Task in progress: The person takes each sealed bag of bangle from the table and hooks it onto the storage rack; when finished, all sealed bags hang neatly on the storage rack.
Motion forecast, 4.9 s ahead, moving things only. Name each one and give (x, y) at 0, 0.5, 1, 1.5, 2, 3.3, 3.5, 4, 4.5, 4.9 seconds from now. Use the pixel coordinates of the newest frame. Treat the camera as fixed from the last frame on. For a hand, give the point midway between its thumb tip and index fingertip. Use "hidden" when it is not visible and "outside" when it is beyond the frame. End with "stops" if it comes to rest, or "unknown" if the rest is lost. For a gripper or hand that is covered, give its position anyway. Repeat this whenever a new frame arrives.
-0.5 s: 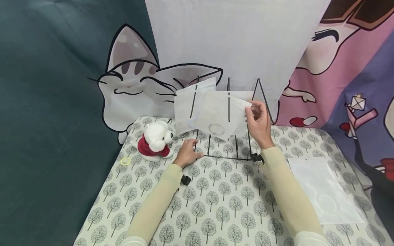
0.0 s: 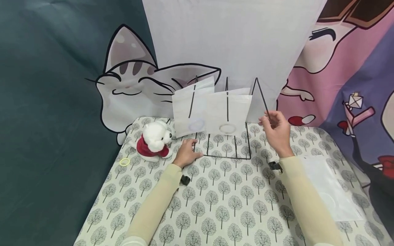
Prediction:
translucent sealed bag with white bangle: (325, 187) (325, 187) (325, 187) (325, 187) (318, 190) hidden (301, 166) (280, 150) (269, 139) (265, 131)
right hand: (264, 115) (288, 134) (309, 146) (315, 155) (311, 157) (304, 146) (300, 144) (289, 129) (281, 120) (276, 110)

